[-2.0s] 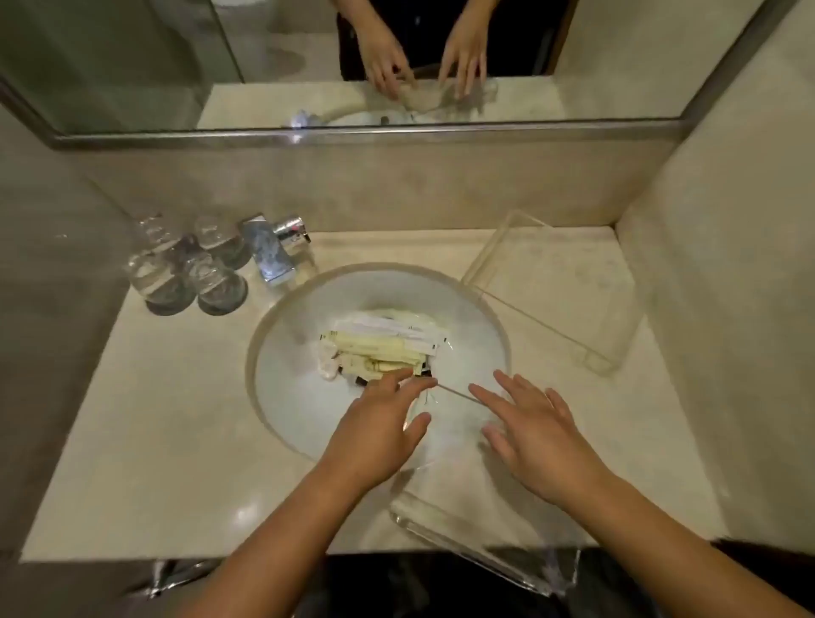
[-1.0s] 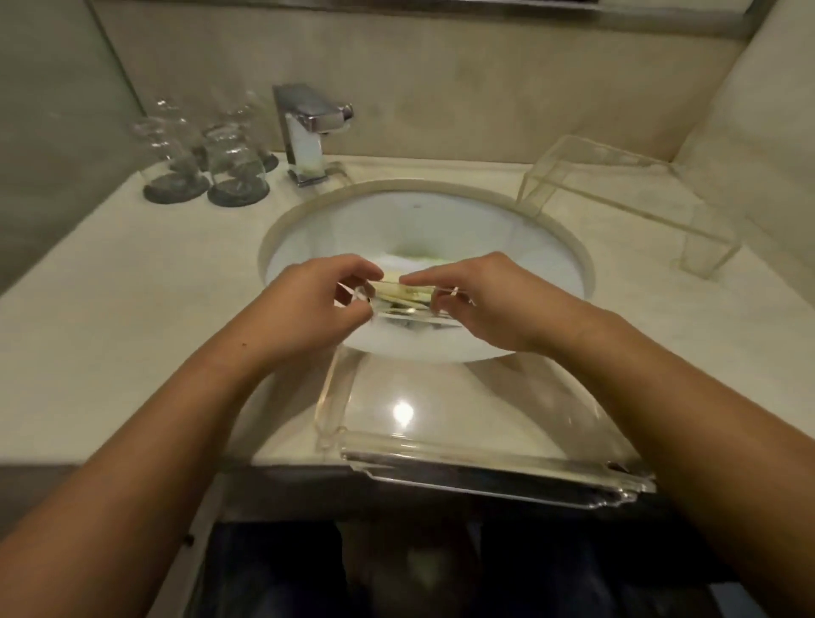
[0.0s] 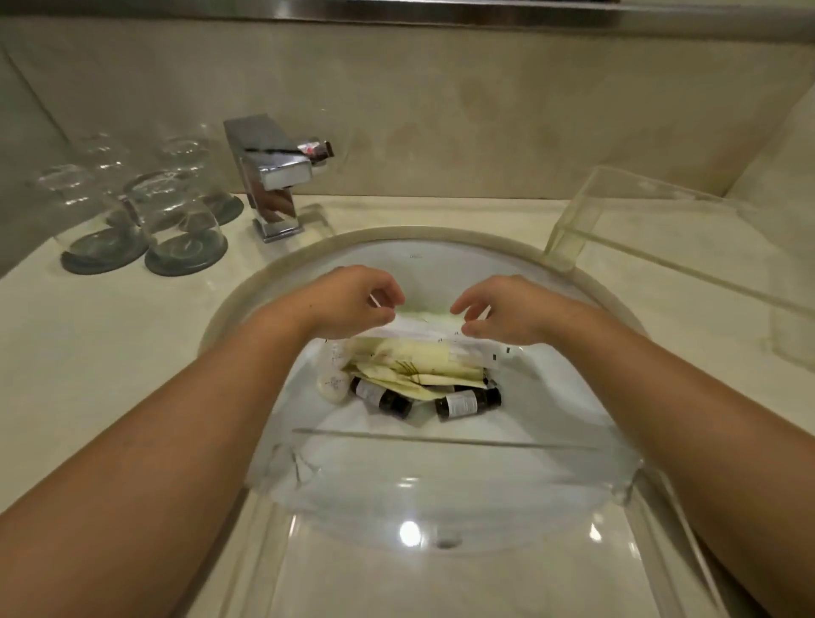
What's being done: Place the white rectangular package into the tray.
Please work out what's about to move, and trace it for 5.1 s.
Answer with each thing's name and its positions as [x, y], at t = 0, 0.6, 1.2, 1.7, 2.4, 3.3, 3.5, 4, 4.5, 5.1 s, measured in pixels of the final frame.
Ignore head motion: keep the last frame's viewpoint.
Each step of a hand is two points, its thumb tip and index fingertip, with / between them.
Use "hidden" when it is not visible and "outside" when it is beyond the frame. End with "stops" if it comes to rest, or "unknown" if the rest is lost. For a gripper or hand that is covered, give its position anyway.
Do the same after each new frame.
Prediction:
long white package: [420, 331] [420, 331] [436, 320] [417, 278] [462, 385] [486, 534] [480, 522] [463, 527] [454, 488] [462, 497]
left hand: [392, 311]/[402, 304] [407, 334]/[416, 316] [402, 329]/[412, 313] [390, 292]/[390, 268] [382, 424]/[387, 375] outside/[434, 505] [379, 573]/[397, 509] [385, 601]/[391, 538] [384, 544]/[382, 501] [405, 559]/[397, 499]
right hand: [461, 328]/[449, 311] [470, 362]/[451, 325] [471, 318]/[469, 324] [471, 277]/[464, 280] [555, 403]/[535, 392] [528, 535]/[500, 498] [514, 519]/[481, 487] [490, 617]/[447, 520] [467, 555]/[433, 498] [476, 529]/[450, 476]

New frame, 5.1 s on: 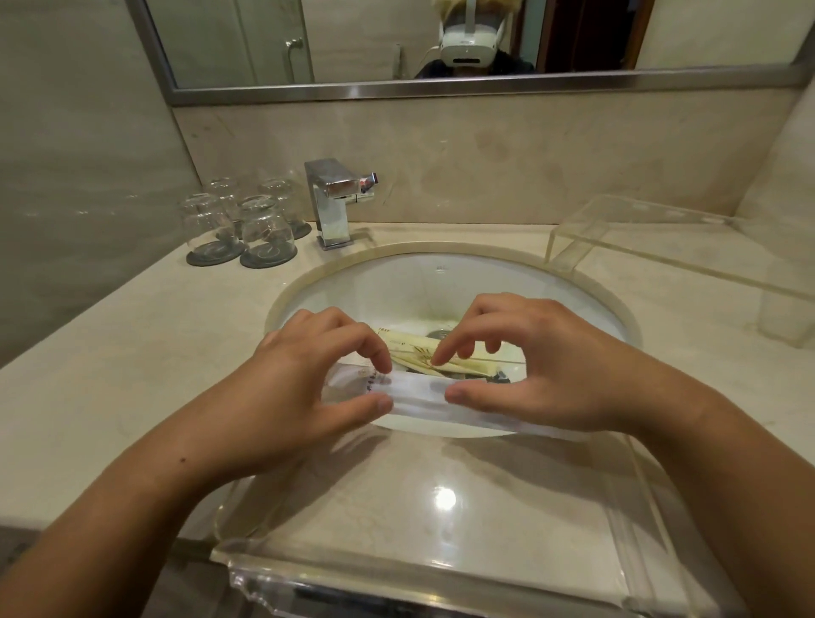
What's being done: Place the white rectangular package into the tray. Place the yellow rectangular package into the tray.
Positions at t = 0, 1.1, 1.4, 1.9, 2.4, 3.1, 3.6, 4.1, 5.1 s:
long yellow package: [418, 345] [418, 345] [433, 341] [435, 331] [429, 295] [432, 312] [449, 443] [422, 472] [412, 444]
left hand: [394, 402]/[394, 372] [410, 331]/[419, 323] [409, 341]/[421, 329] [408, 327]/[412, 329] [412, 291]/[410, 290] [395, 316]/[389, 302] [402, 453]/[396, 439] [352, 517]/[372, 446] [350, 473]/[366, 447]
right hand: [447, 392]/[435, 365] [457, 338]/[453, 333] [464, 351]/[453, 340] [458, 327]/[457, 331] [469, 292]/[456, 296] [505, 310]/[476, 284] [496, 406]/[496, 409] [468, 546]/[440, 472] [449, 489]/[418, 453]

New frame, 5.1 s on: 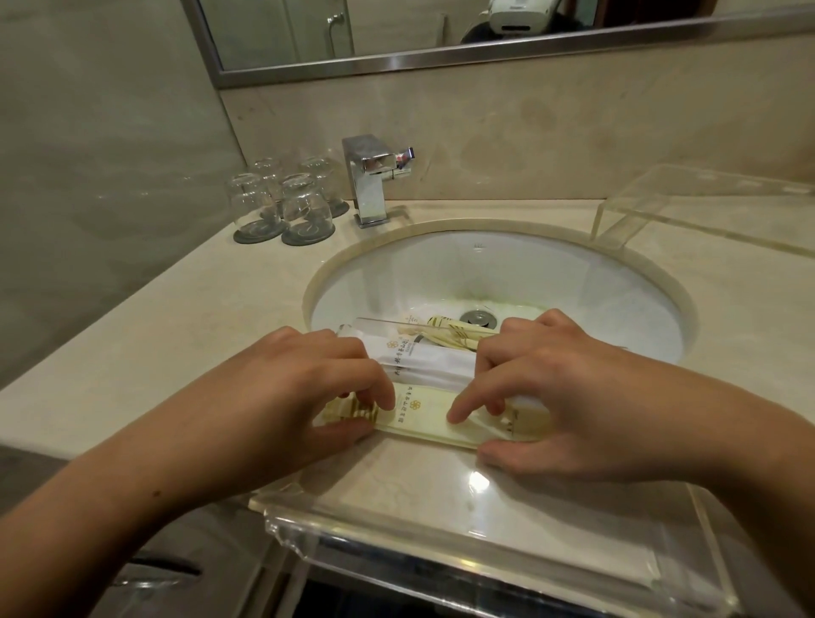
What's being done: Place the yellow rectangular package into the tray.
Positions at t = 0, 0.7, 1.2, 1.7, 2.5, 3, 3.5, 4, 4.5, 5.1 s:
long yellow package: [458, 329] [458, 329] [458, 329] [458, 329] [483, 326] [474, 279] [464, 250] [434, 362] [437, 407] [428, 406]
left hand: [377, 440]/[394, 417] [378, 357]/[391, 346] [430, 261]/[438, 263] [449, 302]/[456, 296] [446, 325]/[457, 316] [448, 284]/[453, 279] [413, 263]/[423, 247] [358, 372]/[371, 348] [360, 439]/[381, 405] [365, 432]/[383, 400]
right hand: [472, 461]/[443, 425] [495, 373]/[479, 352] [500, 261]/[491, 265] [495, 315]/[498, 313] [502, 332]/[504, 330] [503, 282]/[507, 280] [503, 265]/[503, 254] [488, 390]/[482, 363] [474, 464]/[471, 414] [462, 465]/[445, 406]

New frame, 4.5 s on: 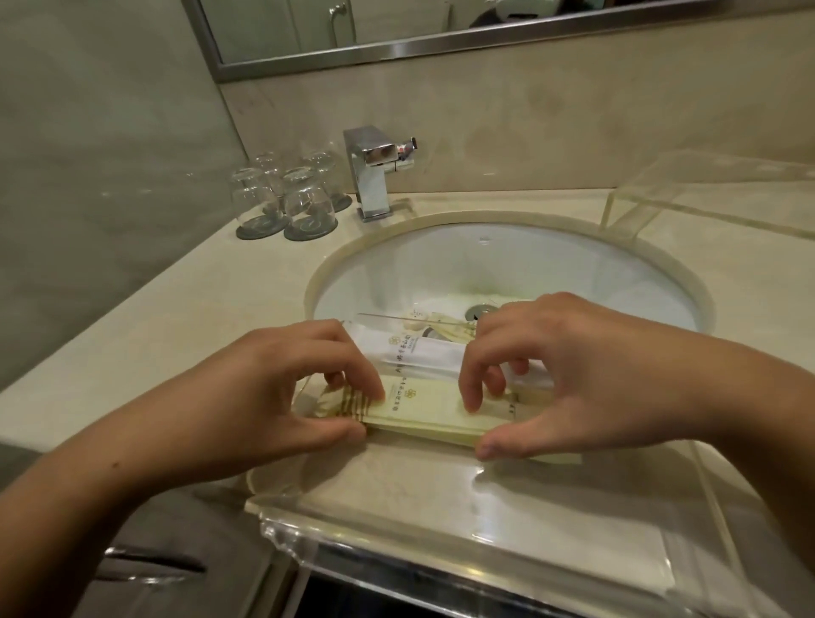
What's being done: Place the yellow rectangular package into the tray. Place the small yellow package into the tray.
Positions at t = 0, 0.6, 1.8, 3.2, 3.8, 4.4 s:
long yellow package: [439, 405] [431, 404] [462, 420] stops
small yellow sachet: [497, 329] [497, 329] [497, 329] [504, 294] [482, 249] [409, 372]
left hand: [360, 439]/[381, 404] [365, 431]/[384, 399] [427, 283]/[437, 275] [484, 288]/[483, 286] [451, 235]/[457, 208] [359, 336]/[377, 313]
right hand: [478, 466]/[474, 413] [465, 466]/[447, 405] [513, 314]/[509, 299] [511, 276]/[496, 275] [498, 227]/[492, 221] [423, 326]/[429, 334]

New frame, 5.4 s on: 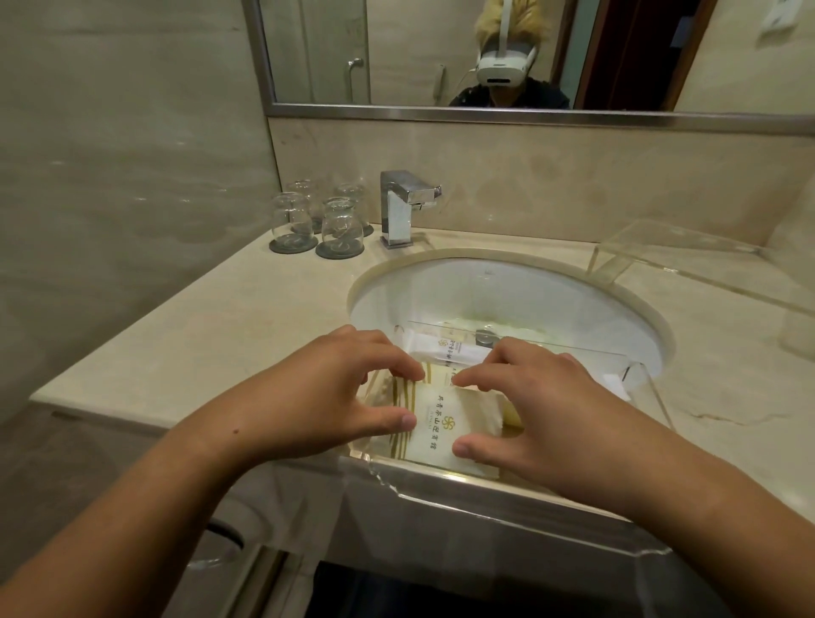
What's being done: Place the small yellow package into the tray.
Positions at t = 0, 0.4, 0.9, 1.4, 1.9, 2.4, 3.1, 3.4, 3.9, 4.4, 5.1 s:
small yellow sachet: [446, 420] [435, 418] [424, 432] stops
small yellow sachet: [468, 330] [468, 330] [468, 330] [468, 330] [468, 330] [467, 331] [492, 285] [498, 270] [534, 276] [559, 420] [540, 444]
left hand: [422, 421]/[432, 378] [411, 417]/[421, 383] [409, 370]/[420, 346] [440, 287]/[449, 286] [446, 328]/[459, 316] [452, 343]/[456, 337] [467, 293]/[473, 285] [472, 284]/[472, 266] [509, 278]/[514, 247] [542, 379]/[539, 358] [504, 410]/[511, 387]
right hand: [445, 448]/[442, 371] [434, 441]/[430, 370] [473, 383]/[458, 340] [524, 299]/[519, 299] [480, 357]/[467, 328] [471, 358]/[462, 339] [501, 291]/[497, 291] [512, 277]/[514, 269] [541, 290]/[552, 273] [554, 384]/[531, 350] [528, 462]/[505, 384]

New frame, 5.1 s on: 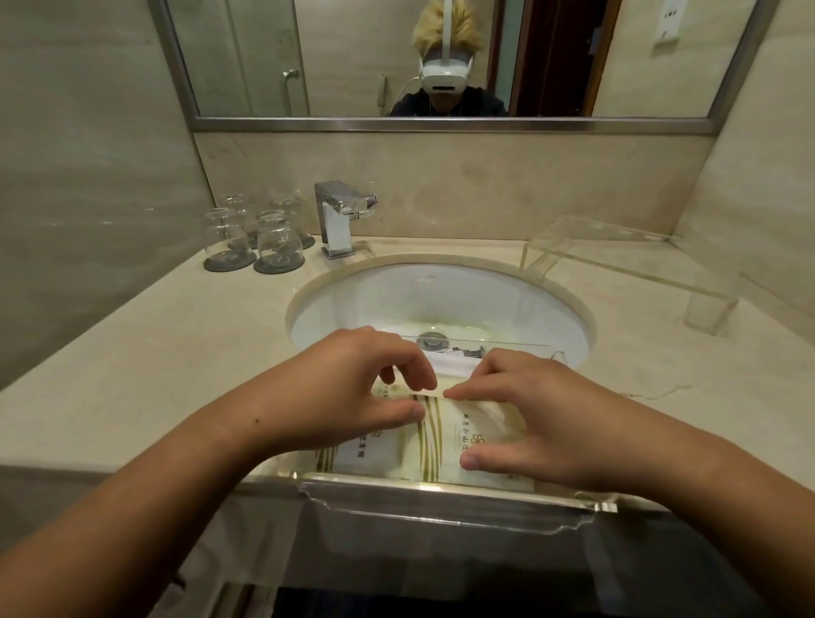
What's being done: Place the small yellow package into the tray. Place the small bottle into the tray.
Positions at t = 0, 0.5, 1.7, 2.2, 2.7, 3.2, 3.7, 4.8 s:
small yellow sachet: [471, 440] [466, 441] hidden hidden hidden [454, 423] stops
small dark bottle with white label: [413, 351] [413, 351] [413, 351] [417, 358] [413, 364] [412, 312] [392, 283] [356, 457]
small dark bottle with white label: [457, 352] [457, 352] [457, 352] [457, 355] [459, 360] [459, 307] [452, 282] [454, 467]
left hand: [431, 411]/[439, 388] [433, 420]/[443, 397] [402, 327]/[411, 321] [412, 356]/[426, 346] [412, 368]/[414, 357] [409, 321]/[413, 306] [400, 301]/[403, 235] [349, 465]/[345, 442]
right hand: [454, 460]/[435, 385] [449, 462]/[427, 379] [458, 340]/[452, 332] [455, 363]/[452, 351] [455, 368]/[450, 354] [455, 312]/[447, 297] [451, 291]/[441, 250] [461, 482]/[464, 459]

